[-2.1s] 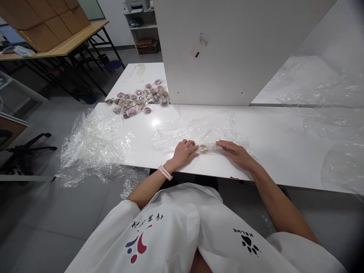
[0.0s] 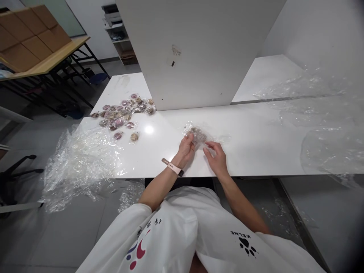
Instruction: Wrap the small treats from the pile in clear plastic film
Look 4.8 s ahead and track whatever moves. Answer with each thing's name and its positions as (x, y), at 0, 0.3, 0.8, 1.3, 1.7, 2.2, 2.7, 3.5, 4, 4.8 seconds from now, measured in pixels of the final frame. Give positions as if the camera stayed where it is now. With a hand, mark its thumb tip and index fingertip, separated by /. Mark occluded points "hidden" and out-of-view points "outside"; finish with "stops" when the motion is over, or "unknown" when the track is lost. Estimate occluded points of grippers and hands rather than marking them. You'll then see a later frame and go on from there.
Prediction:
clear film bundle of treats: (198, 137) (210, 146) (234, 139) hidden hidden hidden hidden hidden hidden hidden
clear plastic film sheet: hidden hidden hidden hidden (280, 116) (282, 116) (241, 133) (179, 159) (173, 152) (205, 138)
left hand: (194, 133)/(195, 133) (204, 143)/(206, 145) (206, 162)/(205, 145) (183, 162)/(182, 151) stops
right hand: (205, 148)/(206, 143) (222, 150)/(211, 146) (235, 135)/(233, 134) unknown

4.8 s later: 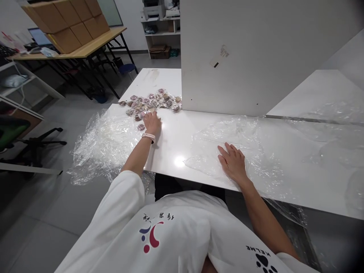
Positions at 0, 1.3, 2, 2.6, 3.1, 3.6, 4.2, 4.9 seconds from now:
clear plastic film sheet: (230, 148) (226, 152) (226, 141) (225, 152) (223, 158) (220, 149) (237, 154) (309, 124)
golden round treat: (157, 131) (157, 131) (157, 131) (205, 151) (202, 154) (204, 146) hidden hidden
purple round treat: (154, 119) (154, 119) (154, 119) (218, 156) (214, 159) (216, 147) hidden hidden
left hand: (160, 118)/(157, 115) (193, 178)/(192, 180) (203, 141)/(209, 137) (207, 151)/(204, 150) (199, 163)/(203, 157) (200, 140)/(202, 136) (228, 146)/(233, 144) (195, 165)/(197, 155)
right hand: (221, 157)/(219, 148) (238, 189)/(235, 189) (239, 144)/(236, 139) (239, 156)/(234, 158) (227, 171)/(224, 163) (234, 145)/(232, 142) (247, 158)/(237, 148) (307, 119)/(316, 116)

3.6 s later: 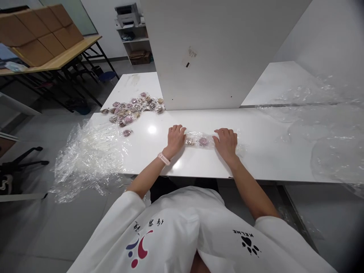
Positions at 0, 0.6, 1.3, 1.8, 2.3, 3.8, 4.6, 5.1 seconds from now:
clear plastic film sheet: (202, 141) (215, 142) (274, 108) (301, 37) hidden hidden hidden hidden
clear plastic film sheet: hidden hidden hidden (280, 128) (273, 129) (210, 143) (217, 147) (231, 141)
left hand: (184, 136)/(186, 132) (207, 137)/(212, 135) (183, 160)/(183, 151) (182, 160)/(182, 151) (183, 160)/(183, 152) (152, 130)/(155, 127) (189, 155)/(199, 151) (189, 162)/(199, 163)
right hand: (215, 136)/(214, 134) (225, 145)/(217, 138) (271, 104)/(278, 101) (248, 102)/(259, 92) (245, 134)/(243, 135) (224, 144)/(224, 138) (262, 171)/(258, 173) (337, 83)/(329, 76)

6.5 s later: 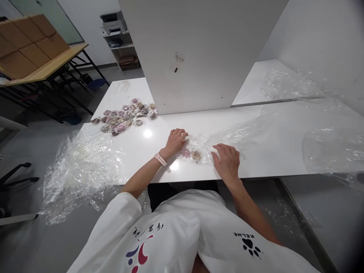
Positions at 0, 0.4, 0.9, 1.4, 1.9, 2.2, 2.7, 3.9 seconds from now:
clear plastic film sheet: (219, 142) (209, 146) (219, 148) (209, 147) (215, 145) (212, 148) (200, 155) (210, 140)
left hand: (186, 140)/(188, 138) (179, 163)/(182, 158) (190, 155)/(188, 149) (191, 164)/(194, 166) (218, 163)/(217, 157) (208, 161)/(207, 164) (197, 156)/(196, 155) (205, 144)/(201, 138)
right hand: (212, 153)/(211, 147) (197, 160)/(190, 156) (207, 165)/(207, 159) (197, 171)/(194, 166) (230, 172)/(231, 170) (215, 159)/(214, 162) (207, 171)/(198, 166) (213, 141)/(210, 146)

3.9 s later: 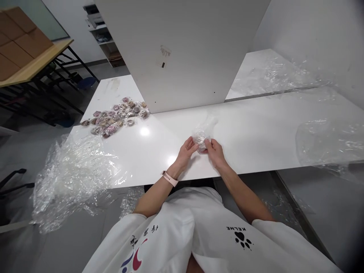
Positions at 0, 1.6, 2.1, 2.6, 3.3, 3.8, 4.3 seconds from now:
clear plastic film sheet: (201, 139) hidden (229, 97) (232, 94) (232, 94) (232, 94) hidden
clear plastic film sheet: hidden hidden (295, 113) (298, 112) (181, 153) (188, 157) (204, 143)
left hand: (197, 144)/(193, 136) (175, 167)/(178, 159) (177, 167)/(179, 158) (177, 167)/(179, 159) (160, 160)/(157, 153) (163, 170)/(160, 160) (150, 166)/(148, 158)

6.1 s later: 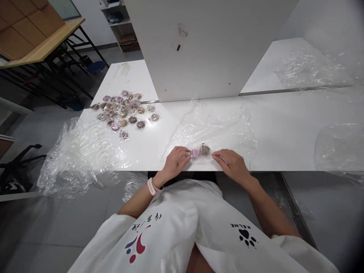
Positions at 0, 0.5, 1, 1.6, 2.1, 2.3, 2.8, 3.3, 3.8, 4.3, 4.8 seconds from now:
clear plastic film sheet: (210, 136) (208, 130) (208, 132) (205, 140) (202, 139) (203, 135) (206, 131) (222, 144) (264, 90) (247, 88) (247, 88)
pink round treat: (195, 152) (191, 140) (193, 138) (195, 143) hidden hidden hidden hidden hidden hidden hidden
dark brown round treat: (205, 150) (199, 138) (201, 137) (204, 143) (203, 139) (203, 135) (202, 128) hidden hidden hidden hidden
clear plastic film sheet: (340, 149) (340, 149) (340, 149) (340, 149) (340, 149) (340, 149) (340, 149) (340, 149) (340, 149) (340, 149) (359, 155)
left hand: (189, 157)/(190, 159) (185, 138)/(186, 137) (191, 144)/(195, 135) (190, 135)/(191, 136) (192, 134)/(193, 136) (191, 128)/(192, 126) (191, 129)/(194, 124) (219, 150)/(226, 149) (178, 157)/(178, 147) stops
right hand: (215, 156)/(212, 158) (208, 141)/(205, 132) (208, 143)/(205, 134) (221, 141)/(223, 141) (212, 138)/(210, 139) (210, 132)/(212, 135) (218, 147)/(218, 139) (224, 140)/(218, 138) (275, 81)/(278, 84) (251, 82)/(265, 80) (329, 125)/(312, 123)

